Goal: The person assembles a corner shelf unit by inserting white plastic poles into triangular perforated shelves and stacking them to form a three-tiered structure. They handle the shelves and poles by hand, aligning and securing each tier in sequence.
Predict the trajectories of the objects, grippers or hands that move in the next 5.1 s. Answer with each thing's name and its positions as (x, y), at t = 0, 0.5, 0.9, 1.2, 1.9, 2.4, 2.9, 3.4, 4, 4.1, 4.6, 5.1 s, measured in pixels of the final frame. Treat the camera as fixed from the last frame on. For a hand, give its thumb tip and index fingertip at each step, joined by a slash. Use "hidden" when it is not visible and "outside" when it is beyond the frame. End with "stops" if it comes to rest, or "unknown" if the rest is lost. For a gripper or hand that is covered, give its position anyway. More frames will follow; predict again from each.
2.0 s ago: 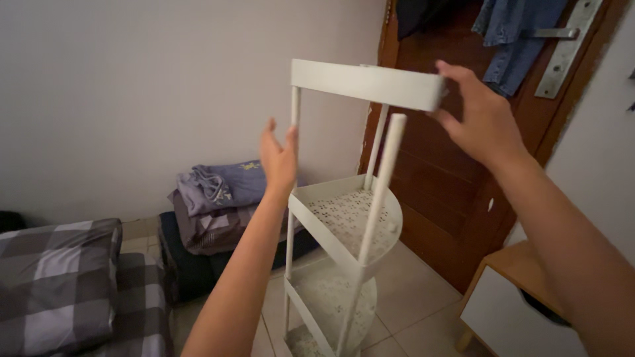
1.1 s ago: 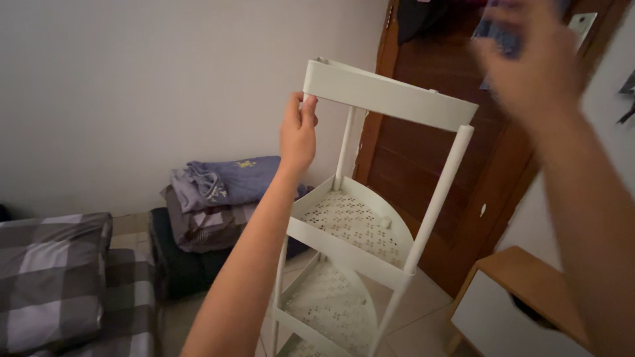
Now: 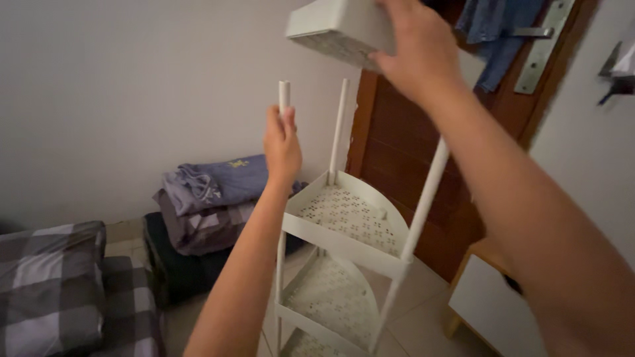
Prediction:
white tiered corner rack: (335, 283) (335, 273) (311, 260) (310, 262) (302, 264) (302, 264) (302, 264) (307, 269) (305, 272) (305, 273) (306, 264) (279, 273)
white perforated triangular tray: (377, 38) (443, 94) (428, 186) (416, 264) (426, 351) outside (408, 352) stops
white plastic pole: (427, 196) (424, 179) (357, 163) (288, 164) hidden hidden (246, 170) (301, 153) (315, 157) (313, 156) (353, 147) (369, 283)
white plastic pole: (284, 144) (276, 139) (262, 131) (272, 147) hidden hidden hidden (255, 129) (250, 124) (249, 124) (250, 133) (240, 168)
white plastic pole: (338, 129) (344, 124) (338, 126) (343, 145) (334, 141) (334, 141) (334, 141) (338, 125) (340, 121) (339, 120) (342, 115) (321, 158)
left hand: (289, 108)/(288, 113) (400, 277)/(376, 231) (340, 267)/(338, 237) (321, 271)/(295, 238) outside outside (379, 347)/(378, 332) (324, 243)/(296, 210) (320, 234)/(302, 222) (321, 234)/(301, 222) (314, 235)/(289, 234) (278, 242)/(250, 238)
right hand: (372, 52)/(380, 2) (480, 119)/(518, 81) (474, 234)/(498, 209) (461, 317)/(470, 304) outside outside (411, 354)/(411, 338) (317, 202)/(315, 183) (294, 175)/(303, 201) (293, 171)/(303, 198) (335, 150)/(348, 179) (371, 298)/(371, 307)

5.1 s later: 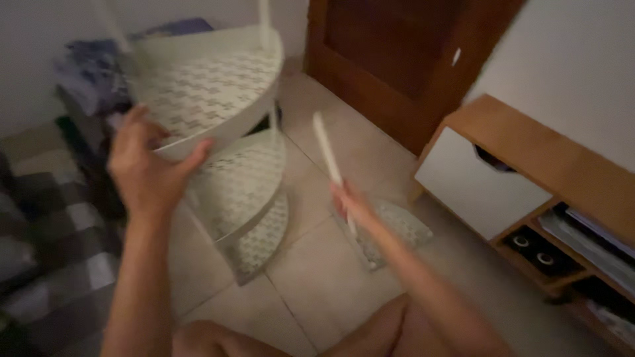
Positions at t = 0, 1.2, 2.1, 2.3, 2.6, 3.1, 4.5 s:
white tiered corner rack: (230, 174) hidden (216, 173) (215, 187) (221, 196) (229, 193) (229, 195)
white plastic pole: (335, 174) (355, 237) (342, 236) stops
white plastic pole: (111, 25) hidden outside outside outside (158, 17) (353, 56)
white plastic pole: (264, 18) hidden outside outside outside outside (9, 15)
right hand: (336, 190)/(337, 198) (359, 252)/(357, 240) (142, 158)/(152, 135) (197, 167)/(201, 153) (286, 150)/(284, 139) (306, 90)/(300, 75) (351, 89)/(340, 114)

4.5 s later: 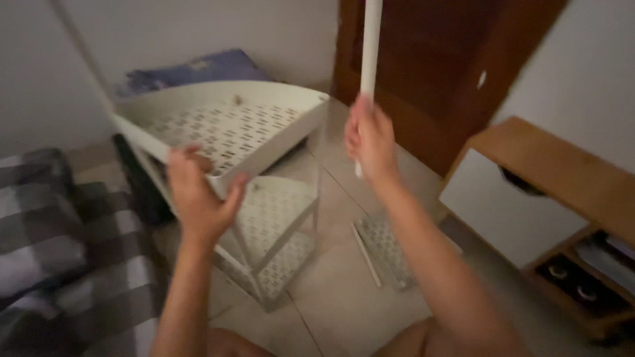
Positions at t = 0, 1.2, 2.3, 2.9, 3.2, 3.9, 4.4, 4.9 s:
white tiered corner rack: (253, 203) (273, 179) (235, 216) (219, 211) (224, 209) (247, 207) (258, 204) (253, 188)
white plastic pole: (367, 74) (370, 261) hidden hidden hidden (363, 261) stops
white plastic pole: (79, 50) (137, 56) (43, 37) (45, 44) outside (372, 121) (353, 264) (352, 250)
left hand: (242, 174)/(210, 171) (266, 185)/(242, 180) (158, 144)/(142, 115) (170, 151)/(135, 141) (175, 157)/(146, 153) (173, 159)/(148, 159) (150, 200)/(151, 204) (171, 175)/(156, 175)
right hand: (366, 104)/(357, 126) (367, 264)/(369, 244) (52, 93)/(90, 63) (69, 66)/(97, 106) outside (359, 151)/(362, 163) (360, 284)/(354, 265) (357, 273)/(357, 254)

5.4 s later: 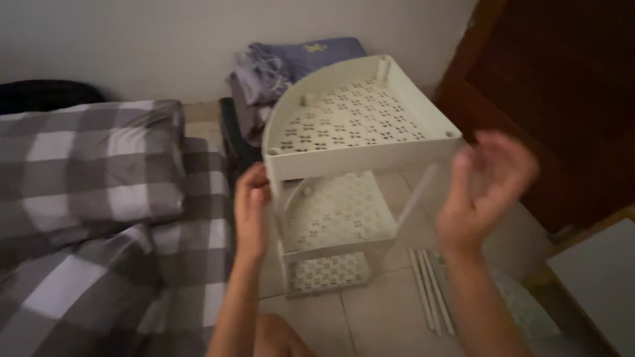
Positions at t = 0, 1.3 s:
white tiered corner rack: (337, 198) (314, 216)
left hand: (257, 189)/(262, 165) (257, 181)/(262, 183)
right hand: (450, 163)/(478, 151) (396, 152)/(405, 126)

